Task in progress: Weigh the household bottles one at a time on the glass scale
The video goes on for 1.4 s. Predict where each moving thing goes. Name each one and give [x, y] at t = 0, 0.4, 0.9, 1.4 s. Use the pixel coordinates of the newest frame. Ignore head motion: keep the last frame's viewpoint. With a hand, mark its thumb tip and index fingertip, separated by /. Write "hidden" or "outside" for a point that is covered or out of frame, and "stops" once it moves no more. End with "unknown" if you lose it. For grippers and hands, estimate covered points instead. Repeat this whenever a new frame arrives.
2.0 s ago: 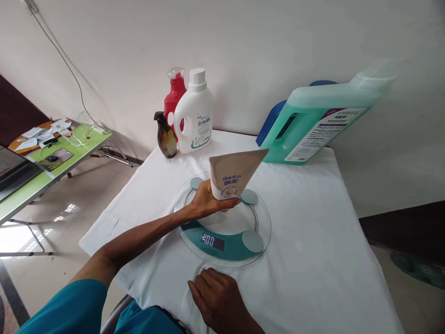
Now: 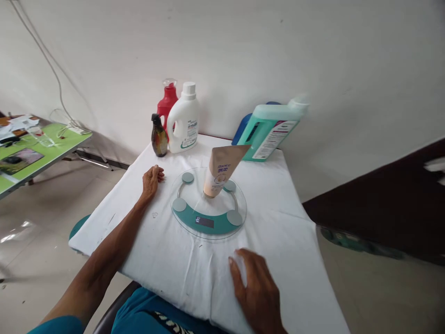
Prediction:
left hand: [158, 163]/[164, 172] [157, 163]/[163, 172] [185, 167]/[185, 172] [193, 139]/[200, 143]
right hand: [232, 260]/[231, 252] [274, 263]/[290, 247] [166, 264]/[176, 275] [163, 258]/[172, 269]

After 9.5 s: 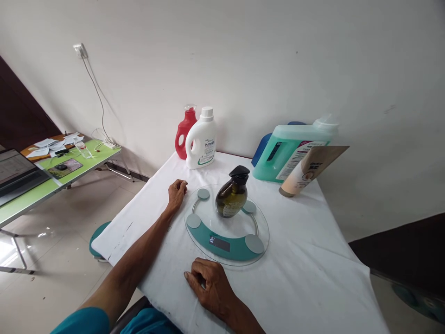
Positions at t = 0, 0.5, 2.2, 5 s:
left hand: [185, 182]/[187, 186] [186, 182]/[187, 186] [231, 202]/[221, 173] [207, 133]/[200, 136]

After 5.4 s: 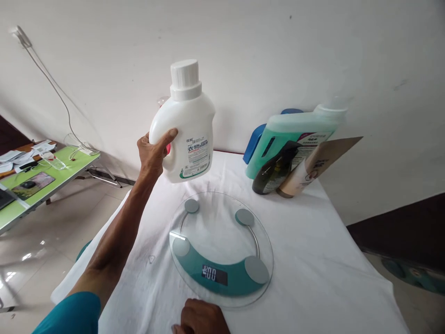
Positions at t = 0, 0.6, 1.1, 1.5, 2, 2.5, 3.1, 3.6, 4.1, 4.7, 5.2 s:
white detergent bottle: [184, 133] [229, 202] [225, 200] stops
left hand: [175, 129]/[164, 141] [214, 204]/[195, 203] [209, 205]/[194, 205] [173, 193]/[184, 200] [163, 197]/[165, 214] [165, 197]/[166, 214] [165, 197]/[166, 214] [163, 200]/[163, 215] [187, 225]/[180, 196] [192, 226]/[187, 190] [197, 224]/[190, 188]
right hand: [173, 321]/outside [176, 327]/outside stops

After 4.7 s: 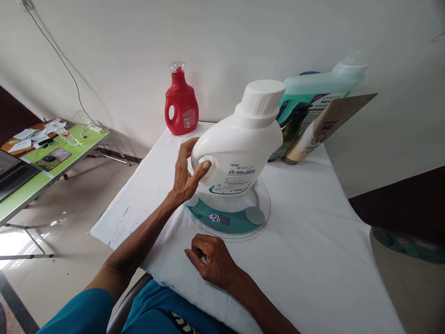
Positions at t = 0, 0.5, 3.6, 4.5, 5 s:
white detergent bottle: [236, 150] [237, 150] [255, 92] stops
red detergent bottle: [181, 105] [181, 105] [181, 105] [175, 111] [204, 124]
left hand: [208, 163]/[203, 140] [212, 162]/[205, 140] [174, 96]/[159, 95] [174, 108]/[165, 119] [192, 123]/[173, 140]

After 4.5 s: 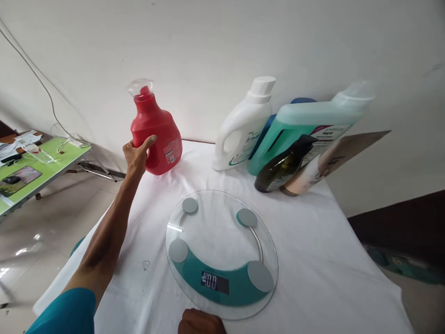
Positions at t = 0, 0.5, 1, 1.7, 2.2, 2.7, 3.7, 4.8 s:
red detergent bottle: [156, 137] [187, 168] [230, 206] [230, 200] [226, 201] stops
left hand: [154, 135]/[144, 147] [168, 177]/[146, 192] [222, 239]/[190, 228] [218, 234]/[199, 221] [149, 194]/[159, 208] [151, 196]/[156, 211] [156, 196]/[158, 211] [157, 196]/[159, 210]

